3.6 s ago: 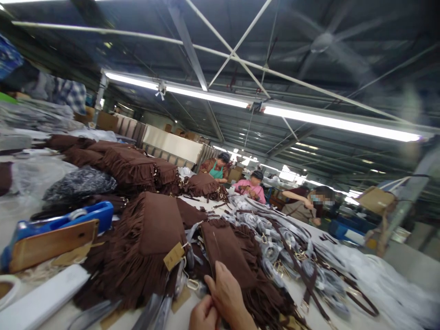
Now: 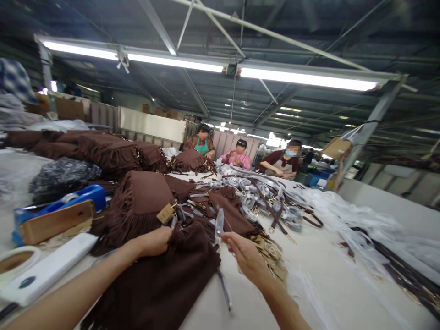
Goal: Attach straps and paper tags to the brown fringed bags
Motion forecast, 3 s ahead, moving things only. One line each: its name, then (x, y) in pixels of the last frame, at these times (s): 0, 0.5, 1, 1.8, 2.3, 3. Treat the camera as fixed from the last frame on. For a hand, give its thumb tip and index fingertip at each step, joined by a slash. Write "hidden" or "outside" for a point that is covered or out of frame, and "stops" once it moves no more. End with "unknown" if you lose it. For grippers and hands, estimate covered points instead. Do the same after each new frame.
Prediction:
brown fringed bag: (168, 280) (161, 259) (162, 266) (159, 265) (160, 260) (156, 257)
left hand: (167, 245)/(182, 248) (206, 258)/(203, 254) (213, 285)/(208, 281) outside (227, 266)/(229, 276) (223, 264)/(227, 272)
right hand: (227, 240)/(217, 242) (224, 257)/(214, 250) (225, 255)/(216, 246) (222, 254)/(215, 248) (259, 246)/(251, 235) (261, 247)/(259, 243)

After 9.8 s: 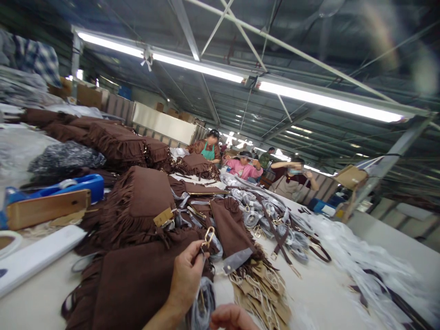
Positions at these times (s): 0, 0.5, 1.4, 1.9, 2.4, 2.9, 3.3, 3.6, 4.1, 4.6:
coiled plastic-wrapped strap with gold clasp: (203, 293) (204, 294) (205, 301) (206, 298) (215, 305) (211, 296) (212, 297) (210, 298) (211, 299) (210, 318)
left hand: (205, 253)/(209, 246) (205, 253)/(209, 246) (209, 255)/(212, 255) (211, 250)/(207, 249) (221, 258)/(217, 262) (216, 254)/(216, 254) (215, 252)/(212, 247) (213, 251)/(206, 251) (214, 252)/(209, 253) (221, 258)/(221, 265)

